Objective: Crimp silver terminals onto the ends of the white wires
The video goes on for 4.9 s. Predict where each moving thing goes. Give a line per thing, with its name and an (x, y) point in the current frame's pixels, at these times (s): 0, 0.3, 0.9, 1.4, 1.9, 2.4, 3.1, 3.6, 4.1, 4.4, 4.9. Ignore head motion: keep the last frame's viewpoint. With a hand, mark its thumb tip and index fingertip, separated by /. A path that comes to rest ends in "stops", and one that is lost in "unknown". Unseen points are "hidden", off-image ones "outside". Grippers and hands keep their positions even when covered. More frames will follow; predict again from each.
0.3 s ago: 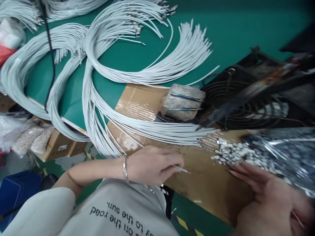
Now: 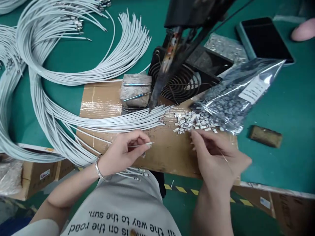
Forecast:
thin solder wire: (225, 159) (212, 157) (183, 156) (182, 158) (183, 160) (195, 164) (183, 166) (193, 158) (191, 157) (189, 159) (182, 157)
white wire: (135, 146) (136, 145) (134, 144) (134, 146) (132, 148) (139, 148) (130, 147) (131, 142) (130, 142) (130, 140) (134, 143)
silver terminal: hidden (176, 131) (153, 140) (152, 144) (153, 150) (158, 152) (151, 141) (160, 138) (158, 139) (153, 142) (152, 142)
left hand: (152, 145)/(149, 148) (151, 143)/(154, 143) (150, 142)/(142, 145) (148, 144)/(144, 150) (148, 149)/(143, 153) (150, 148)/(150, 153) (147, 141)/(142, 144) (148, 137)/(145, 142) (148, 138)/(144, 143) (149, 138)/(143, 141) (145, 137)/(144, 143)
right hand: (191, 132)/(193, 132) (180, 132)/(181, 131) (156, 141)/(153, 141) (152, 143)/(149, 141) (151, 148)/(153, 151) (157, 149)/(158, 151) (153, 144)/(148, 144) (161, 136)/(160, 138) (159, 135)/(159, 138) (154, 138)/(152, 138) (152, 139)/(151, 140)

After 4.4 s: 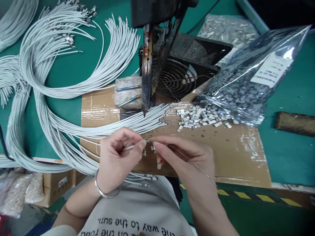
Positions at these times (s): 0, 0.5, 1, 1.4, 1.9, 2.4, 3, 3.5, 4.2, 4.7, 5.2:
thin solder wire: (194, 164) (185, 163) (182, 165) (192, 161) (193, 161) (198, 168) (192, 156) (187, 146) (186, 142) stops
white wire: (128, 147) (133, 150) (129, 147) (131, 148) (131, 146) (131, 144) (128, 133) (126, 126) (126, 124) stops
silver terminal: (153, 147) (150, 148) (147, 144) (151, 142) (151, 142) (155, 139) (151, 125) (147, 118) (148, 114) stops
left hand: (148, 143)/(142, 147) (145, 142)/(144, 148) (144, 136)/(140, 143) (147, 141)/(145, 146) (148, 140)/(145, 146) (147, 141)/(145, 145) (144, 128)/(142, 132) (144, 122)/(140, 122) (145, 118)/(139, 121) (144, 120)/(140, 121) (143, 117)/(139, 121)
right hand: (153, 142)/(151, 143) (150, 145)/(149, 146) (150, 141)/(147, 141) (154, 138)/(153, 140) (153, 139)/(152, 139) (173, 134)/(156, 127) (164, 133)/(167, 141) (157, 125)/(160, 133) (157, 122)/(160, 128) stops

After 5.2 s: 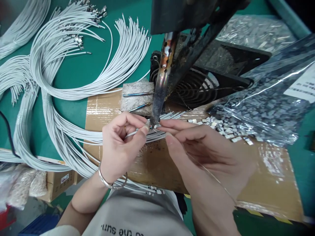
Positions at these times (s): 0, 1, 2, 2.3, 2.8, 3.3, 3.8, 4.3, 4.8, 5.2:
thin solder wire: (203, 167) (202, 167) (200, 168) (200, 168) (198, 168) (198, 168) (197, 168) (197, 168) (196, 169) (194, 167)
right hand: (166, 135)/(170, 144) (166, 135)/(168, 143) (164, 137)/(167, 141) (164, 137)/(165, 142) (162, 138)/(164, 141) (162, 138)/(165, 142) (161, 138)/(164, 141) stops

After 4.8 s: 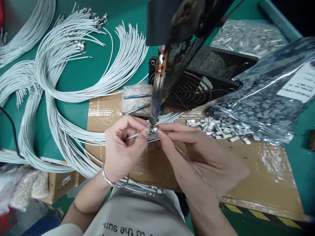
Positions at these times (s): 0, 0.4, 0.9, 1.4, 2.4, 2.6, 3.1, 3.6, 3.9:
thin solder wire: (193, 166) (191, 165) (200, 165) (196, 183) (207, 182) (206, 183) (198, 173) (199, 171) (199, 170)
white wire: (132, 136) (132, 136) (134, 145) (137, 162) (132, 157) (132, 152) (133, 141) stops
silver terminal: (155, 130) (154, 130) (157, 137) (157, 151) (155, 147) (156, 142) (156, 129) (156, 127) (156, 127)
left hand: (149, 130)/(147, 136) (149, 130)/(147, 135) (150, 137)/(148, 143) (150, 156)/(148, 157) (147, 151)/(146, 153) (147, 146)/(146, 149) (148, 133)/(147, 137) (148, 131)/(148, 135) (147, 131)/(148, 133)
right hand: (160, 138)/(161, 139) (161, 137)/(161, 140) (172, 133)/(169, 134) (162, 142)/(163, 159) (183, 143)/(168, 140) (180, 146)/(178, 158) (164, 141)/(169, 149) stops

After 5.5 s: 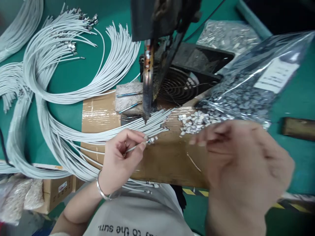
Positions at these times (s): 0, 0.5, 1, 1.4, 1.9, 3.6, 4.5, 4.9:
brown cleaning sponge: (300, 128) (220, 129) (172, 129) (145, 129) (144, 133) (308, 131) stops
thin solder wire: (193, 161) (195, 159) (197, 156) (199, 154) (186, 157) hidden (229, 174) (202, 180)
white wire: (131, 149) (131, 199) hidden hidden hidden hidden hidden hidden
silver terminal: (154, 139) (148, 205) hidden hidden hidden hidden hidden hidden
silver terminal: hidden hidden hidden hidden hidden hidden (186, 144) (160, 162)
left hand: (145, 145)/(144, 148) (140, 204)/(148, 208) (137, 184)/(147, 181) (137, 129)/(139, 122) (136, 133)/(138, 127) (125, 168)/(129, 163) (154, 155)/(151, 158) (158, 162)/(154, 168)

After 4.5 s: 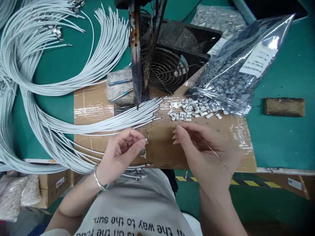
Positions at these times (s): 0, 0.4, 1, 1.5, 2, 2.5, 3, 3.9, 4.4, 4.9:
thin solder wire: (214, 152) (190, 159) (236, 157) (186, 159) (183, 158) (183, 162) (185, 160) (176, 165) (186, 155) (181, 159)
white wire: (132, 146) (132, 152) (146, 168) (131, 149) (131, 148) (131, 149) (130, 152) (129, 152) (126, 145) (126, 145)
silver terminal: (177, 129) (153, 146) (192, 137) (151, 145) (153, 146) (151, 149) (153, 153) (148, 143) (154, 140) (149, 143)
left hand: (147, 141)/(144, 144) (151, 147)/(147, 152) (155, 162)/(158, 170) (147, 144)/(141, 147) (146, 142)/(142, 148) (147, 145)/(141, 147) (147, 148)/(142, 154) (144, 138)/(143, 142) (142, 135)/(138, 141) (142, 134)/(138, 141)
right hand: (176, 128)/(174, 126) (151, 145)/(152, 142) (191, 128)/(196, 130) (150, 143)/(150, 141) (154, 140)/(151, 138) (150, 144)/(148, 142) (148, 149)/(151, 152) (149, 141)/(145, 142) (154, 137)/(153, 136) (151, 140)/(148, 141)

